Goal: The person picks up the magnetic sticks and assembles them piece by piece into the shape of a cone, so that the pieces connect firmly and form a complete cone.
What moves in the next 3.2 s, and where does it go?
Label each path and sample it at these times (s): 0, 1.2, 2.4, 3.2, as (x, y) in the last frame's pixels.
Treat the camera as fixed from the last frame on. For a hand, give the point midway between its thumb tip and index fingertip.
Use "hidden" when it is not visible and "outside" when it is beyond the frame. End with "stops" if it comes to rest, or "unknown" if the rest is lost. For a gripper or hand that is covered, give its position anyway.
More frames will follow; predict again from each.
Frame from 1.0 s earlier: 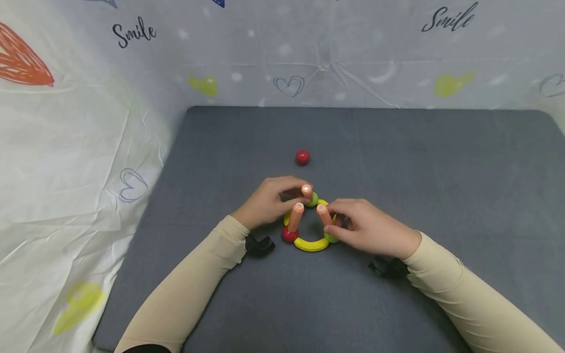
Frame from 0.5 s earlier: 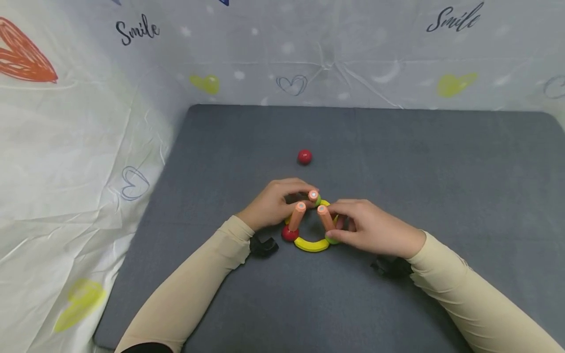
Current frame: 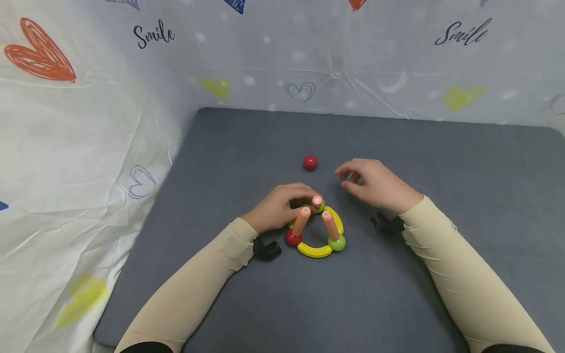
red magnetic ball: (310, 163) (318, 165) (318, 209) (319, 210)
left hand: (317, 207) (317, 208) (314, 208) (306, 216)
right hand: (337, 182) (315, 167) (316, 214) (319, 214)

